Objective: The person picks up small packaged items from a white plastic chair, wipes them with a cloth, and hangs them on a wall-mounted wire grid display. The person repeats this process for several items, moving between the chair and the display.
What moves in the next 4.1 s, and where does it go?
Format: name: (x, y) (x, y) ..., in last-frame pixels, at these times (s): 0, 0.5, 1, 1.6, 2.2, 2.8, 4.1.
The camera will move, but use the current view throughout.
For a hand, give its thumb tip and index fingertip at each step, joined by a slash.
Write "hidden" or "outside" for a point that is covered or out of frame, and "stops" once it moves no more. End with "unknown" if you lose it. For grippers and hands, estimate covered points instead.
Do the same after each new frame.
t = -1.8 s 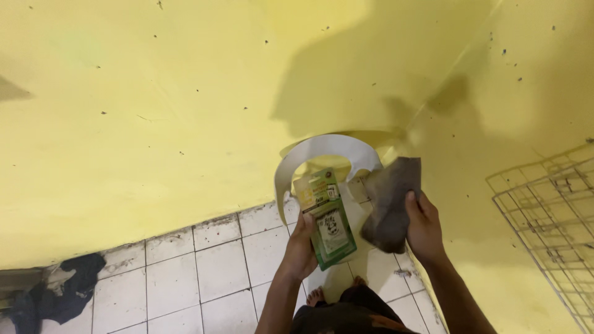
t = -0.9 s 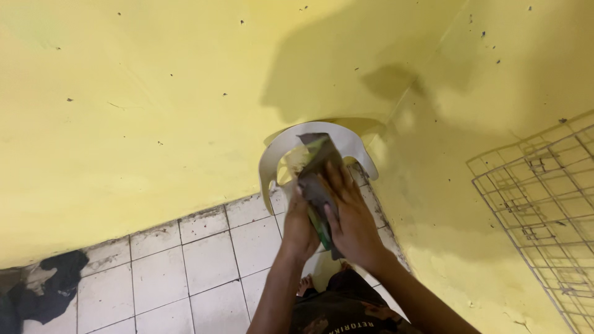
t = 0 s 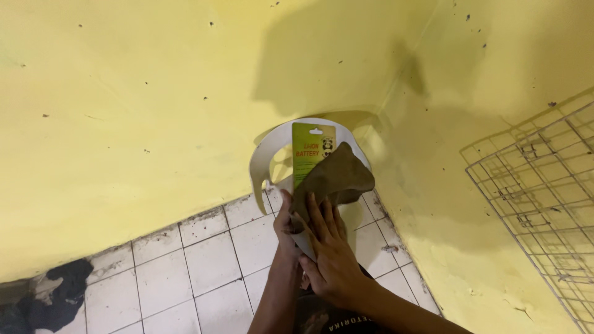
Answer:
gray-brown cloth: (334, 181) (349, 148) (312, 199) (359, 183) stops
green battery pack with handwritten label: (314, 176) (339, 246) (290, 269) (374, 236) outside hidden hidden
left hand: (278, 193)/(315, 181) (342, 246)/(336, 202) (306, 270)/(281, 244) (397, 260)/(366, 209) outside unknown
right hand: (301, 256)/(298, 212) (344, 151)/(331, 151) (319, 191)/(320, 203) (404, 242)/(384, 241) outside unknown

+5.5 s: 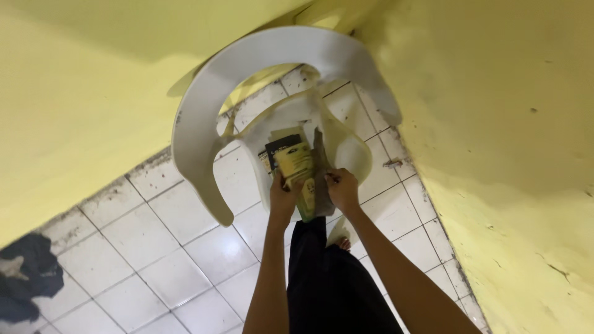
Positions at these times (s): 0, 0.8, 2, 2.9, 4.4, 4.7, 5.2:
gray-brown cloth: (321, 176) outside outside outside hidden hidden hidden
green battery pack: (299, 178) hidden outside outside outside hidden hidden
left hand: (300, 180)/(289, 171) (438, 268)/(457, 255) outside (453, 296)/(442, 264) outside unknown
right hand: (328, 175)/(330, 169) outside/(546, 310) outside/(541, 311) (552, 278)/(548, 238) outside unknown

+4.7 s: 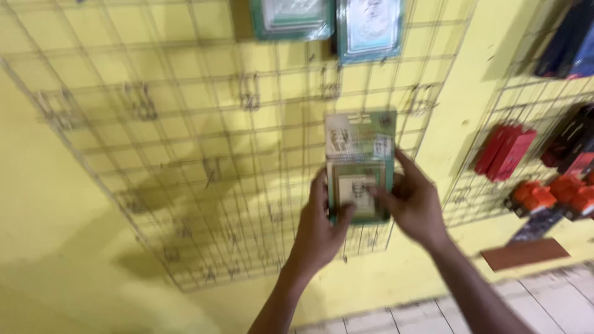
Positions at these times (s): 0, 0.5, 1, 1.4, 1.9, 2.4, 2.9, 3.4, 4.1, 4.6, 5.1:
gray-brown cloth: hidden hidden hidden hidden outside outside outside outside (287, 299) (361, 248) (379, 319)
green battery pack: (359, 168) outside outside (344, 0) hidden hidden hidden hidden hidden hidden hidden
black and purple Log-On battery pack: outside outside outside outside outside outside outside outside (288, 294) (351, 316) (373, 270)
left hand: (351, 204)/(328, 167) outside (352, 29)/outside (303, 176)/(280, 150) outside outside outside outside outside/(300, 317) (349, 327)/(348, 313) (349, 297)/(353, 268)
right hand: (373, 192)/(394, 150) outside (364, 2)/outside (321, 163)/(324, 137) outside outside outside outside (296, 303)/(287, 272) (361, 255)/(355, 240) outside/(367, 300)

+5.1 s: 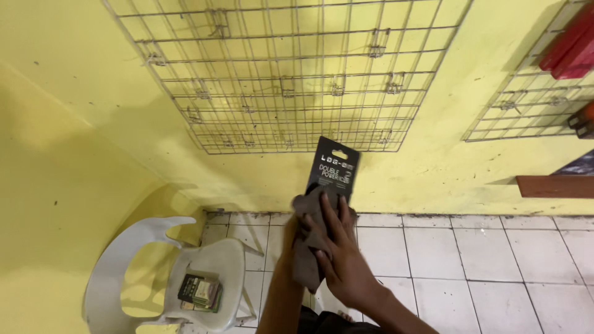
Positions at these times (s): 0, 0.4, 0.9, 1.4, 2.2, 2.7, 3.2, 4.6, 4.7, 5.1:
gray-brown cloth: (312, 232) (308, 207) (306, 132) (261, 208) (182, 241) (187, 262) stops
black and purple Log-On battery pack: (330, 186) (326, 168) (306, 208) (194, 258) (154, 284) (198, 220) (317, 116) hidden hidden outside
left hand: (288, 206)/(310, 179) (294, 190)/(318, 168) (291, 227)/(302, 201) (200, 282)/(213, 247) (183, 307)/(179, 281) (220, 253)/(226, 223) (326, 181)/(338, 142) unknown
right hand: (320, 247)/(315, 212) (306, 239)/(294, 202) (312, 142)/(316, 130) (274, 193)/(266, 197) (228, 248)/(228, 254) (240, 226)/(237, 196) (346, 165)/(370, 97) unknown

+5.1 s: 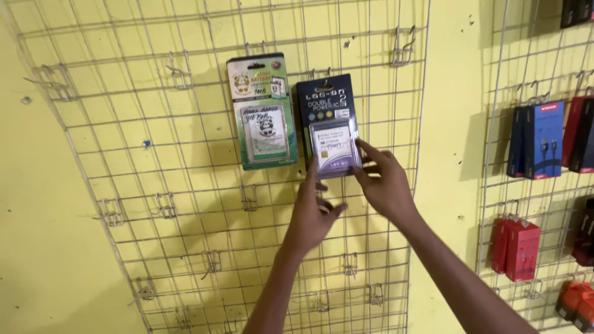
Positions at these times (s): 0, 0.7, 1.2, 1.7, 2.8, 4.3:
left hand: (347, 211)/(315, 158) outside outside outside outside outside
right hand: (356, 170)/(358, 141) outside outside outside outside outside

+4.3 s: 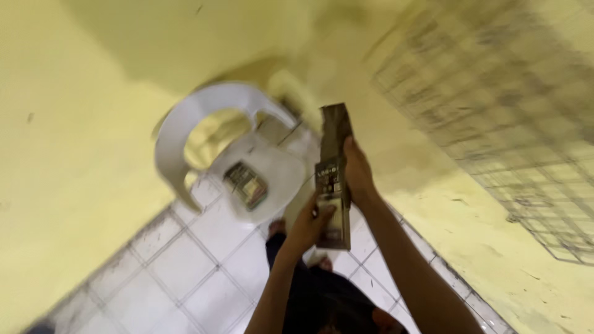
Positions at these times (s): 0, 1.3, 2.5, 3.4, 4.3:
gray-brown cloth: (335, 135) (292, 184) (292, 184) (292, 184) (274, 108)
black and purple Log-On battery pack: (332, 204) (503, 231) hidden hidden hidden
black and purple Log-On battery pack: (246, 184) (246, 184) (246, 184) (246, 184) (256, 142)
left hand: (332, 208)/(319, 179) (466, 235)/(473, 195) unknown
right hand: (351, 140)/(336, 148) (473, 265)/(485, 246) unknown

